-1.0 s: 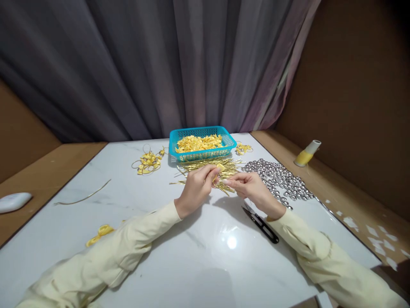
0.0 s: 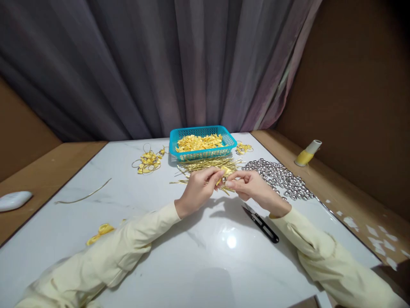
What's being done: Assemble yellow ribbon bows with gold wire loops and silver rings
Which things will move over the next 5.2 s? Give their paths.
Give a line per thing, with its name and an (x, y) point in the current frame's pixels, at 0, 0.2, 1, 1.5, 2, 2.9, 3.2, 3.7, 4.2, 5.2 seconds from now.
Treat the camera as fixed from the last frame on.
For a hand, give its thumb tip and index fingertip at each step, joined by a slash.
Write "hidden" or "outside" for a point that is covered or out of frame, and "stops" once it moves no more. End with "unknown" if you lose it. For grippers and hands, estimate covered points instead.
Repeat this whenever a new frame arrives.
right hand: (228, 182)/(228, 186) (226, 182)/(228, 189) (227, 183)/(223, 185) (228, 176)/(228, 187) (231, 188)/(228, 179) (230, 181)/(230, 182) (229, 184)/(231, 184) (237, 177)/(239, 173) (237, 176)/(242, 186) (227, 189)/(234, 189)

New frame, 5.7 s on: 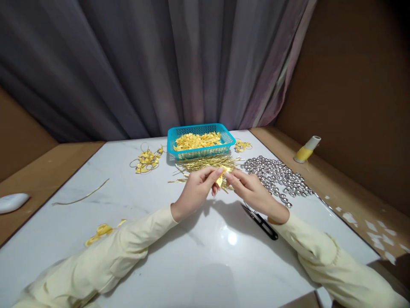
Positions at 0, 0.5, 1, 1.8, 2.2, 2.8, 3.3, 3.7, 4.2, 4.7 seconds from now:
yellow ribbon bow with silver bell and gold loop: (222, 176) (223, 178) (221, 178) (221, 175) (218, 172) (222, 182) (210, 198) (202, 214) stops
left hand: (223, 170)/(224, 182) (226, 172)/(224, 183) (222, 174)/(222, 179) (222, 172)/(220, 174) (222, 168)/(218, 172) (221, 182)/(222, 186) (197, 184)/(203, 216) (201, 216)/(207, 226) (200, 218)/(207, 224) (200, 220)/(214, 210)
right hand: (228, 177)/(230, 189) (227, 177)/(227, 189) (225, 177)/(225, 190) (222, 181)/(221, 184) (225, 190)/(231, 199) (216, 195)/(219, 195) (216, 204)/(219, 211) (216, 214)/(209, 212) (212, 208)/(211, 204) (207, 218)/(206, 224)

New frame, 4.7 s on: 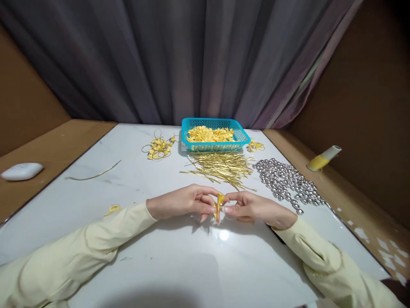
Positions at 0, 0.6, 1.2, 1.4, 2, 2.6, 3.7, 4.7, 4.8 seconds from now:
yellow ribbon bow with silver bell and gold loop: (220, 204) (219, 198) (220, 200) (221, 202) (220, 215) (221, 204) (222, 196) (224, 199) (225, 201)
left hand: (217, 212)/(230, 204) (219, 201)/(223, 201) (221, 198)/(224, 204) (223, 200)/(225, 205) (215, 193)/(220, 191) (224, 207)/(231, 207) (223, 193)/(223, 208) (220, 196)/(216, 214) (220, 199)/(212, 215)
right hand: (224, 211)/(220, 216) (226, 214)/(227, 223) (221, 219)/(225, 227) (222, 218)/(225, 229) (225, 211)/(229, 223) (230, 202)/(226, 190) (230, 194)/(228, 202) (221, 207)/(227, 207) (220, 211)/(229, 208)

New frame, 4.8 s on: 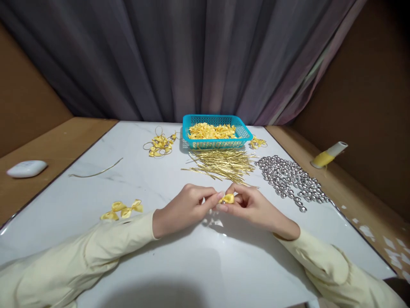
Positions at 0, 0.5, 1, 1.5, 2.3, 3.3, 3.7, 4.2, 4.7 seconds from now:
yellow ribbon bow with silver bell and gold loop: (226, 198) (230, 198) (232, 206) (226, 201) (224, 200) (225, 208) (227, 199) stops
left hand: (221, 196)/(213, 212) (222, 198)/(212, 215) (229, 209)/(221, 214) (227, 200)/(218, 211) (226, 196)/(217, 210) (228, 205)/(216, 220) (228, 214)/(223, 208) (225, 204)/(222, 214) (228, 203)/(224, 211)
right hand: (221, 208)/(230, 206) (222, 213)/(223, 210) (218, 221)/(229, 219) (222, 217)/(227, 210) (233, 202)/(242, 213) (225, 222)/(228, 222) (227, 210)/(234, 215) (232, 209)/(235, 213) (232, 211)/(236, 210)

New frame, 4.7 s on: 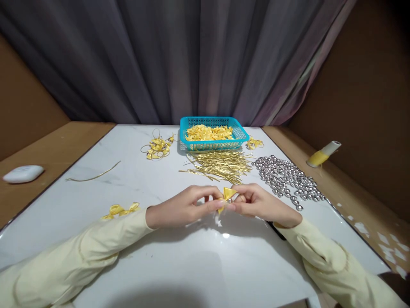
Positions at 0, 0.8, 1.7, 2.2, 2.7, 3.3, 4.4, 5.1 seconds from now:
yellow ribbon bow with silver bell and gold loop: (225, 199) (222, 204) (218, 198) (220, 196) (217, 194) (215, 197) (220, 193) (221, 194)
left hand: (224, 203)/(221, 211) (225, 196)/(222, 207) (220, 197)/(223, 201) (220, 196)/(222, 196) (216, 194)/(217, 201) (217, 197)/(217, 205) (218, 198)/(221, 192) (218, 191)/(221, 191)
right hand: (229, 211)/(233, 210) (227, 212)/(236, 214) (229, 207)/(225, 204) (226, 206)/(225, 202) (225, 217)/(229, 222) (231, 215)/(238, 220) (225, 204)/(227, 208) (235, 195)/(232, 189)

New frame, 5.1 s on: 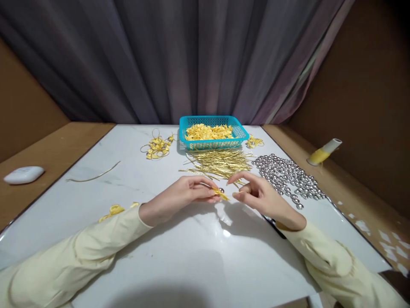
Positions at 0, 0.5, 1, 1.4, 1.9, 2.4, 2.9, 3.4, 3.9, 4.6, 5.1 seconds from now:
left hand: (218, 190)/(221, 190) (214, 196)/(221, 197) (219, 196)/(224, 192) (218, 191)/(219, 191) (217, 196)/(221, 188) (217, 195)/(223, 198) (216, 198)/(224, 187) (220, 198)/(222, 200) (219, 205)/(221, 214) (220, 192)/(221, 203) (222, 193)/(222, 197)
right hand: (234, 194)/(231, 188) (231, 184)/(226, 212) (232, 185)/(229, 205) (230, 189)/(224, 205) (229, 194)/(228, 204) (225, 204)/(230, 214) (226, 199)/(237, 211) (228, 200)/(239, 209) (229, 199)/(230, 212) (225, 201)/(224, 214) (226, 199)/(227, 212)

